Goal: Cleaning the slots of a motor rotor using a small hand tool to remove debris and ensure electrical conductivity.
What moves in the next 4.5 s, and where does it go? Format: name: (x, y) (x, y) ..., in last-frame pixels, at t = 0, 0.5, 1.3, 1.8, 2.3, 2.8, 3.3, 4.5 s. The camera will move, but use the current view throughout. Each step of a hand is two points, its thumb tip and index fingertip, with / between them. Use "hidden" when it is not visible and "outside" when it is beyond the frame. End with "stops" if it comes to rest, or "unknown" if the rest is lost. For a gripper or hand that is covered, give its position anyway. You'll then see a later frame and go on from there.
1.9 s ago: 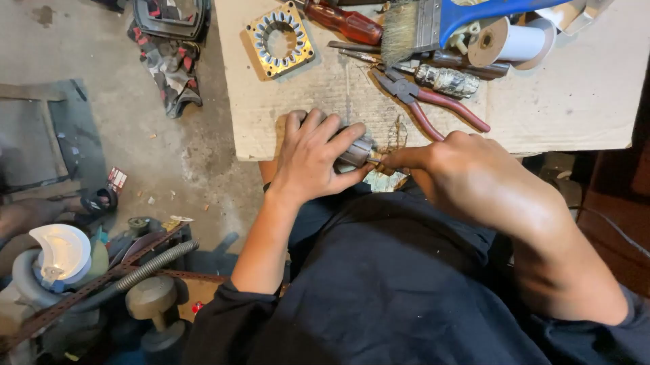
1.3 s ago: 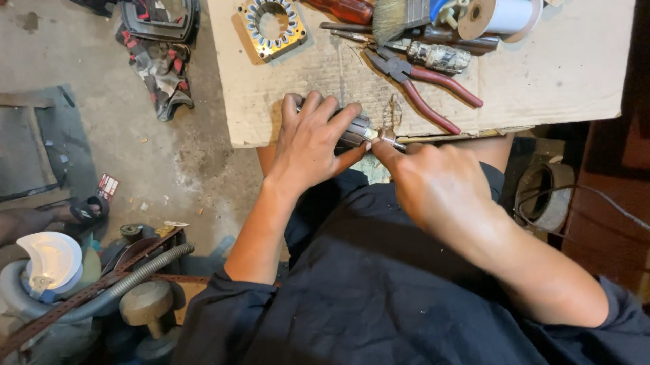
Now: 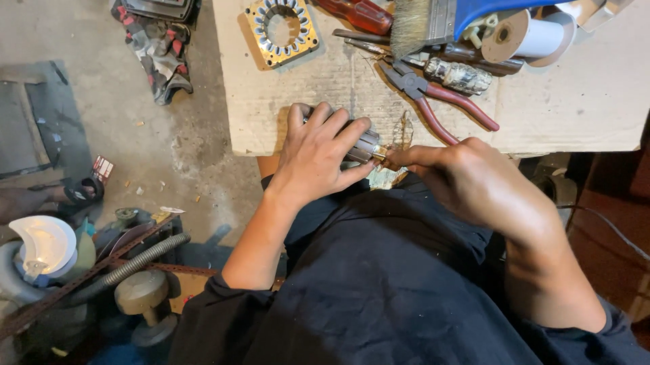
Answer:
slotted metal motor rotor: (363, 147) (360, 143) (361, 145) (363, 137) (362, 134) (363, 133) (365, 135) (367, 129)
thin metal scraping tool: (392, 161) (390, 160) (409, 167) (412, 170) (415, 167) (413, 160) (399, 150) (401, 155)
left hand: (374, 160)/(362, 125) (374, 158)/(361, 124) (378, 162)/(365, 123) (380, 159)/(365, 113) (376, 155)/(365, 110) (386, 157)/(361, 111) (388, 154)/(360, 111) (381, 146)/(359, 110)
right hand: (417, 170)/(390, 159) (411, 181)/(390, 157) (422, 170)/(392, 160) (422, 177)/(408, 171) (430, 172)/(416, 156) (420, 167)/(399, 147) (417, 152)/(391, 147) (408, 169)/(391, 145)

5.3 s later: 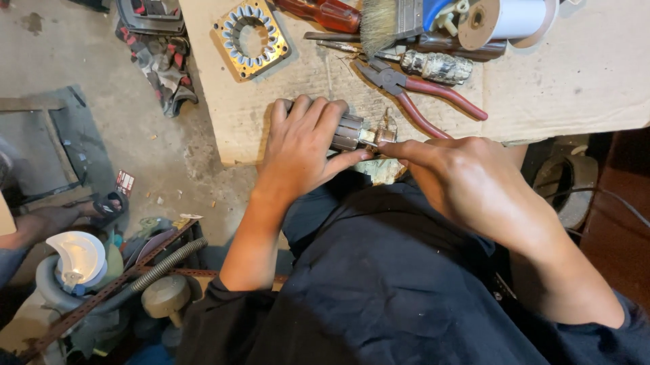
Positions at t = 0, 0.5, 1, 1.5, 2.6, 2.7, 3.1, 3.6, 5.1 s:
slotted metal motor rotor: (347, 132) (347, 134) (348, 132) (347, 134) (341, 131) (342, 132) (342, 132) (340, 132) (364, 149)
thin metal scraping tool: (384, 147) (381, 149) (369, 148) (375, 148) (371, 146) (374, 146) (368, 145) (402, 150) (411, 127)
left hand: (370, 153)/(341, 114) (375, 151)/(337, 116) (365, 147)/(339, 115) (370, 156)/(340, 112) (368, 150)/(340, 111) (368, 148)/(340, 112) (366, 148)/(340, 112) (352, 149)/(334, 104) (341, 182)/(318, 158)
right hand: (408, 161)/(380, 147) (397, 150)/(370, 149) (382, 157)/(365, 148) (393, 163)/(376, 147) (401, 167)/(375, 144) (407, 161)/(375, 141) (376, 152)/(358, 142) (408, 157)/(406, 146) (399, 136)/(390, 119)

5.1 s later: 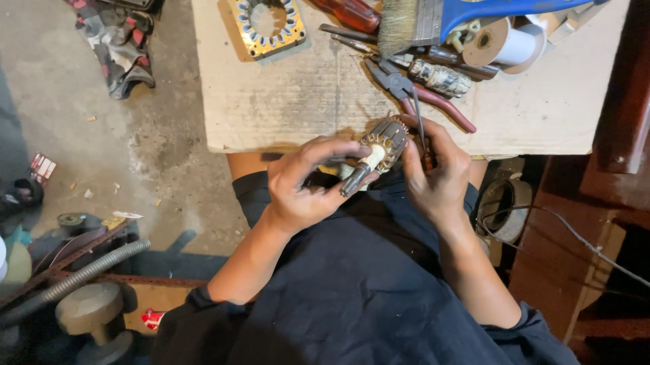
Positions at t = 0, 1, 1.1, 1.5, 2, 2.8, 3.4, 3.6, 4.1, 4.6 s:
slotted metal motor rotor: (384, 144) (397, 133) (396, 130) (401, 136) (388, 140) (377, 127) (372, 125) (374, 124) (369, 126) (367, 128)
thin metal scraping tool: (421, 130) (423, 126) (414, 127) (416, 123) (401, 122) (397, 107) (419, 157) (415, 156) (403, 147) (398, 147)
left hand: (368, 172)/(352, 144) (399, 162)/(387, 145) (397, 159)/(385, 147) (408, 167)/(397, 155) (404, 181)/(403, 179) (399, 174)/(394, 169) (383, 151)/(367, 92) (372, 145)/(376, 92) (364, 147)/(379, 103) (360, 145)/(376, 102)
right hand: (408, 138)/(403, 121) (419, 131)/(410, 110) (411, 132)/(408, 112) (423, 139)/(417, 117) (411, 136)/(400, 115) (403, 120)/(393, 100) (435, 174)/(430, 151) (428, 167)/(422, 149) (426, 157)/(403, 142) (417, 157)/(394, 139)

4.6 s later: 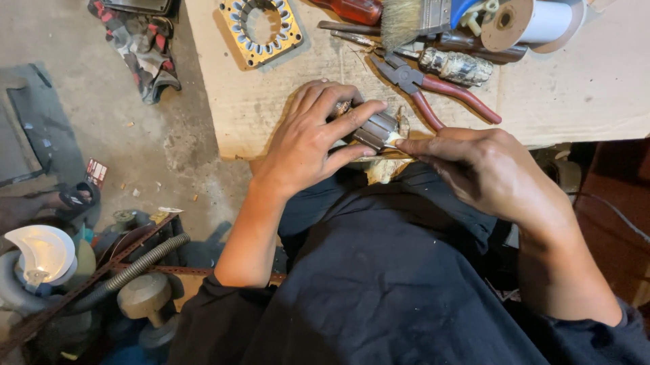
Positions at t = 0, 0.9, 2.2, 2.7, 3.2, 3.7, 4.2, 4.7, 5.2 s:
left hand: (369, 147)/(381, 103) (375, 144)/(381, 92) (378, 145)/(381, 99) (380, 145)/(383, 101) (380, 142)/(382, 101) (381, 144)/(382, 101) (378, 147)/(382, 102) (380, 145)/(384, 99) (386, 142)/(384, 92)
right hand: (429, 161)/(402, 143) (434, 152)/(399, 134) (414, 153)/(396, 137) (433, 153)/(416, 141) (439, 150)/(410, 137) (412, 155)/(398, 141) (425, 152)/(406, 142) (426, 151)/(402, 139) (427, 149)/(410, 139)

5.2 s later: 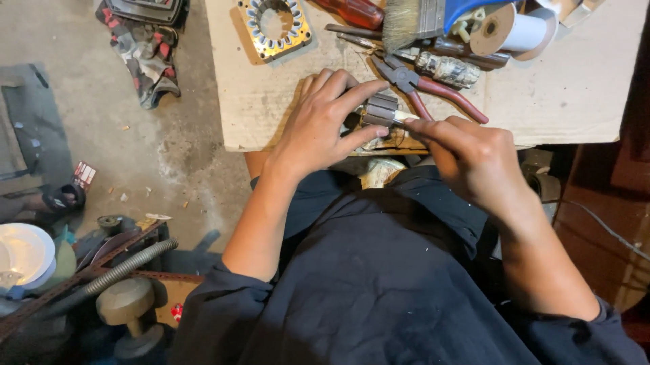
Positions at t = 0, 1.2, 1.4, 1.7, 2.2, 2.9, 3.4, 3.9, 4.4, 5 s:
right hand: (423, 136)/(408, 126) (420, 129)/(399, 114) (422, 132)/(406, 116) (429, 133)/(415, 116) (422, 143)/(415, 123) (418, 130)/(412, 123) (426, 129)/(424, 125) (419, 128)/(417, 125) (404, 130)/(403, 121) (413, 133)/(414, 120)

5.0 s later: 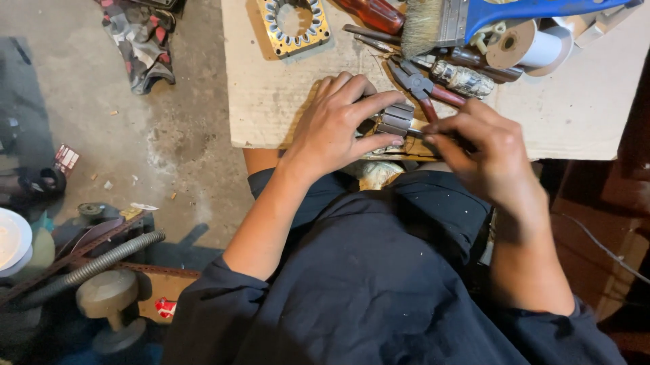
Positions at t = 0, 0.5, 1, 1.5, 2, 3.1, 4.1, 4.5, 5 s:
thin metal scraping tool: (428, 136) (423, 135) (425, 131) (426, 132) (444, 137) (429, 133) stops
left hand: (401, 139)/(403, 95) (400, 141)/(401, 95) (402, 140)/(398, 95) (404, 139)/(401, 92) (401, 138)/(401, 92) (401, 138)/(399, 94) (377, 123)/(372, 121) stops
right hand: (427, 140)/(430, 128) (420, 136)/(422, 128) (420, 128)/(416, 125) (424, 133)/(420, 122) (451, 144)/(452, 129) (430, 139)/(428, 128) (430, 140)/(431, 125) stops

